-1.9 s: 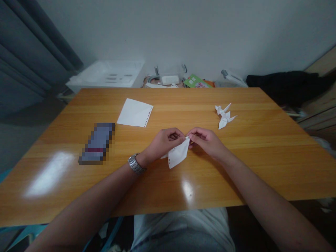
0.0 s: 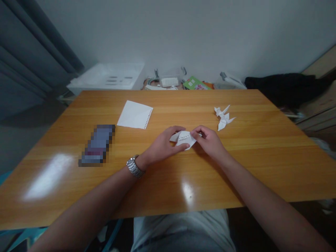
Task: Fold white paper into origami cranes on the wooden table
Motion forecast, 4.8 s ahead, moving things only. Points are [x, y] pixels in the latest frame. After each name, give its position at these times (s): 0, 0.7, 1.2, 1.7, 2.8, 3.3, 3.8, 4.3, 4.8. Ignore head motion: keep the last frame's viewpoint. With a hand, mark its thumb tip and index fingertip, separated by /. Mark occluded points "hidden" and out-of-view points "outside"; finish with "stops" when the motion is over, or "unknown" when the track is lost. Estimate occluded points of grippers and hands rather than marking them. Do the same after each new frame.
partly folded white origami paper: [185, 139] [185, 147] [185, 143] [184, 143] [182, 141] [182, 142] [183, 146] stops
left hand: [188, 145]/[185, 131] [180, 140]/[184, 137] [180, 134]/[182, 132] [176, 129]/[178, 129] [176, 129]/[173, 130] [178, 130]/[176, 125] [181, 132]/[179, 132] [179, 130]/[176, 131] [181, 134]/[178, 132]
right hand: [191, 132]/[192, 136] [184, 142]/[183, 144] [185, 139]/[185, 144] [184, 141]/[184, 144] [184, 140]/[182, 142] [183, 141]/[182, 143] [182, 141]/[181, 146] stops

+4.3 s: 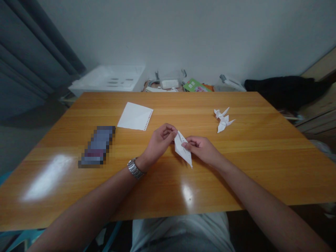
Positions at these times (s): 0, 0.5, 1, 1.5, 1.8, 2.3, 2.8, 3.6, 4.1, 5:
partly folded white origami paper: [183, 148] [183, 148] [183, 148] [183, 148] [183, 148] [183, 148] [184, 148] [186, 147] [185, 148] [187, 142]
left hand: [179, 132]/[176, 133] [181, 136]/[178, 133] [181, 135]/[178, 133] [180, 132]/[179, 134] [179, 131]/[179, 135] [181, 133]/[179, 135] [181, 134]/[179, 134] [182, 139]/[181, 139] [181, 140]/[180, 142] [178, 133]/[177, 136]
right hand: [182, 144]/[181, 148] [182, 145]/[181, 148] [183, 142]/[181, 145] [183, 144]/[180, 145] [183, 144]/[180, 145] [183, 144]/[181, 146] [184, 144]/[181, 144] [186, 141]/[185, 143] [186, 142]/[183, 145] [190, 137]/[188, 141]

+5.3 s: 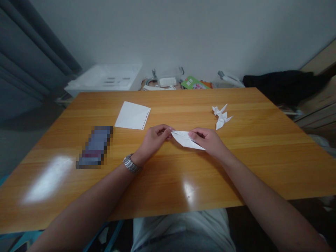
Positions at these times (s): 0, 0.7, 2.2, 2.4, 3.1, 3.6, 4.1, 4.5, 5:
partly folded white origami paper: [186, 139] [187, 141] [187, 140] [187, 140] [188, 145] [188, 146] [188, 144] [188, 153] [183, 143]
left hand: [174, 129]/[174, 134] [177, 133]/[175, 134] [176, 132]/[176, 138] [173, 131]/[177, 134] [179, 139]/[181, 139] [179, 140]/[182, 139] [176, 138]/[180, 138] [182, 146]/[182, 143] [177, 140]/[178, 139]
right hand: [189, 134]/[188, 139] [189, 135]/[188, 139] [190, 134]/[188, 138] [189, 135]/[188, 139] [188, 139]/[187, 143] [189, 139]/[188, 144] [189, 139]/[188, 143] [186, 146]/[185, 149] [192, 130]/[188, 131]

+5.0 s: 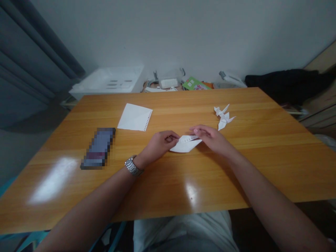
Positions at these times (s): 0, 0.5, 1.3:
partly folded white origami paper: [185, 143] [184, 134] [183, 140]
left hand: [179, 141]/[180, 140] [176, 135]/[175, 134] [179, 135]/[174, 134]
right hand: [194, 131]/[190, 131] [189, 137]/[190, 135] [188, 138]/[187, 138]

